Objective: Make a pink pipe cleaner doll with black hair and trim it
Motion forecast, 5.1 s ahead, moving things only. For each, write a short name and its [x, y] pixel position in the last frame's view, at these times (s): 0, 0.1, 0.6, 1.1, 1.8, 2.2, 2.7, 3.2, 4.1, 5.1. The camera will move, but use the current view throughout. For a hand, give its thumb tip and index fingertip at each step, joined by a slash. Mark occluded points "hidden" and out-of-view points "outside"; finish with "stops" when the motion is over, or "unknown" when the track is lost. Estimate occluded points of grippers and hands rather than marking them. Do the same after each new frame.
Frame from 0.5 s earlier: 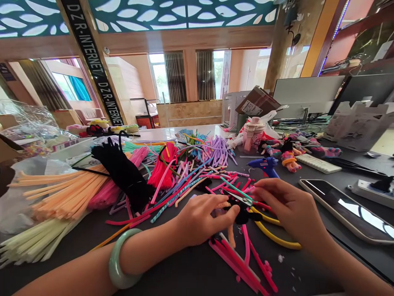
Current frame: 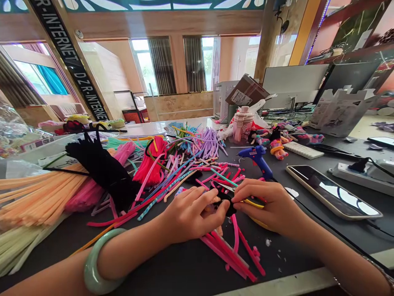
pink pipe cleaner doll with black hair: [214, 207] [215, 206] [214, 202] [205, 193] [210, 206] [209, 205] [208, 202] [210, 207] [214, 207] [215, 206]
left hand: [220, 206]/[225, 206] [220, 207]/[226, 206] [213, 203]/[223, 197] [215, 196]/[210, 179] [230, 218]/[220, 194] [229, 218]/[220, 193] [223, 210]/[216, 189] [217, 208]/[224, 196] [216, 207]/[222, 200] [215, 204]/[224, 199]
right hand: [235, 202]/[234, 207] [235, 201]/[237, 209] [257, 164]/[271, 193] [240, 182]/[243, 193] [234, 204]/[228, 206] [233, 200]/[233, 207] [239, 195]/[237, 200] [242, 197]/[240, 202] [239, 202]/[235, 210] [236, 195]/[251, 214]

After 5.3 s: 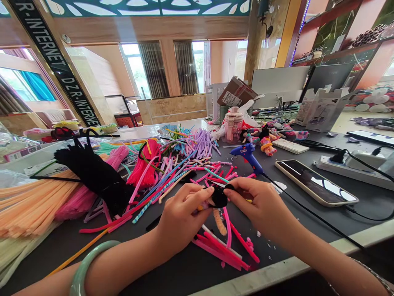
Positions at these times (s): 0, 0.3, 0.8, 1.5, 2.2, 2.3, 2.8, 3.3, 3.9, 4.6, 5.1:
pink pipe cleaner doll with black hair: [206, 202] [203, 203] [198, 196] [190, 188] [194, 185] [195, 185] [203, 192] [202, 193] [200, 196] [204, 202] [205, 205]
left hand: [207, 200]/[215, 193] [209, 202]/[215, 193] [208, 199]/[195, 179] [202, 180]/[181, 174] [202, 190]/[185, 169] [202, 189]/[186, 168] [208, 198]/[196, 169] [209, 197]/[202, 171] unknown
right hand: [224, 190]/[230, 202] [225, 190]/[227, 198] [224, 183]/[224, 191] [260, 150]/[272, 172] [234, 178]/[234, 171] [235, 176]/[234, 173] [229, 184]/[219, 176] [220, 191]/[213, 177] [217, 197]/[208, 178] [221, 195]/[220, 193] [220, 201]/[221, 197]

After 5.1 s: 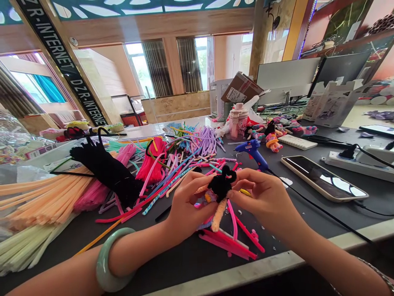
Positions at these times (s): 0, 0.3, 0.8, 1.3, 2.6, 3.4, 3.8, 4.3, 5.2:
pink pipe cleaner doll with black hair: [211, 197] [211, 196] [211, 195] [211, 194] [211, 194] [206, 193] [205, 193] [204, 187] [206, 186]
left hand: [220, 202]/[220, 180] [218, 201]/[219, 180] [216, 200]/[218, 180] [216, 198]/[217, 180] [215, 195]/[217, 179] [212, 195]/[213, 175] [211, 194]/[212, 176] [202, 187]/[205, 177] [201, 186]/[210, 184]
right hand: [225, 193]/[226, 190] [227, 192]/[229, 191] [235, 186]/[231, 191] [236, 185]/[233, 192] [233, 184]/[233, 190] [246, 178]/[243, 184] [241, 180]/[237, 185] [230, 180]/[228, 174] [223, 180]/[221, 184]

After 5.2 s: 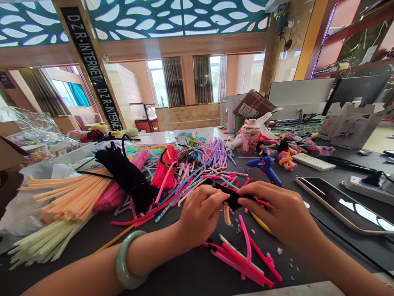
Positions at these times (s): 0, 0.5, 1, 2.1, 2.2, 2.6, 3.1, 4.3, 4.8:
pink pipe cleaner doll with black hair: [223, 200] [223, 201] [222, 198] [220, 196] [223, 197] [224, 198] [221, 198] [226, 206] [226, 209]
left hand: [218, 199]/[228, 199] [218, 200]/[227, 198] [216, 201]/[225, 195] [218, 199]/[224, 201] [219, 199]/[224, 200] [219, 200]/[222, 203] [218, 201]/[216, 212] [219, 208]/[219, 221] [220, 209]/[220, 223]
right hand: [241, 196]/[238, 200] [237, 202]/[237, 197] [243, 209]/[233, 209] [240, 199]/[236, 197] [240, 198]/[237, 194] [243, 201]/[239, 206] [243, 204]/[238, 200] [243, 212]/[244, 209] [244, 213]/[242, 212]

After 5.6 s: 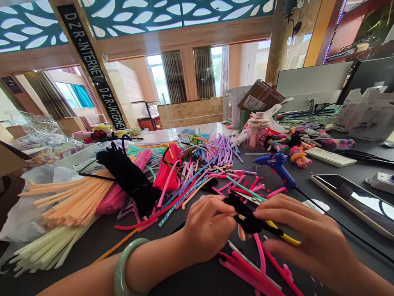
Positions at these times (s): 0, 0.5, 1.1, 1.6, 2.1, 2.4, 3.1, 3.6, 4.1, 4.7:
pink pipe cleaner doll with black hair: [238, 214] [237, 218] [239, 220] [248, 227] [244, 217] [234, 215] [239, 212] [245, 219] [249, 223] [251, 219]
left hand: [229, 214]/[230, 229] [233, 215]/[235, 228] [237, 220]/[240, 225] [242, 231]/[246, 240] [252, 230]/[240, 206] [245, 216]/[230, 196] [227, 197]/[226, 194] [232, 202]/[231, 197] [232, 201]/[236, 198] [231, 211]/[248, 199]
right hand: [262, 232]/[255, 220] [265, 225]/[260, 235] [260, 223]/[256, 208] [262, 215]/[255, 207] [248, 241]/[232, 207] [237, 222]/[226, 196] [245, 205]/[233, 203] [251, 206]/[236, 201] [251, 211]/[244, 215] [254, 210]/[261, 227]

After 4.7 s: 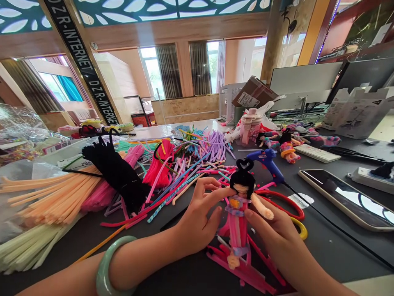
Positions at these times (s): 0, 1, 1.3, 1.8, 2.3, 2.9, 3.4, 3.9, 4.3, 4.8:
pink pipe cleaner doll with black hair: [238, 213] [234, 222] [226, 230] [224, 230] [230, 232] [229, 226] [231, 228] stops
left hand: [220, 206]/[237, 194] [227, 210]/[223, 183] [238, 217]/[233, 207] [235, 210]/[228, 202] [247, 249]/[237, 204] [253, 278]/[237, 197] [255, 277]/[241, 191] [256, 268]/[240, 193] [259, 271]/[241, 195] [260, 265]/[241, 211]
right hand: [240, 204]/[248, 220] [238, 213]/[225, 211] [228, 222]/[225, 228] [241, 215]/[236, 219] [248, 211]/[235, 218] [246, 208]/[233, 209] [257, 220]/[233, 211] [253, 214]/[237, 213] [253, 214]/[238, 212] [251, 210]/[240, 213]

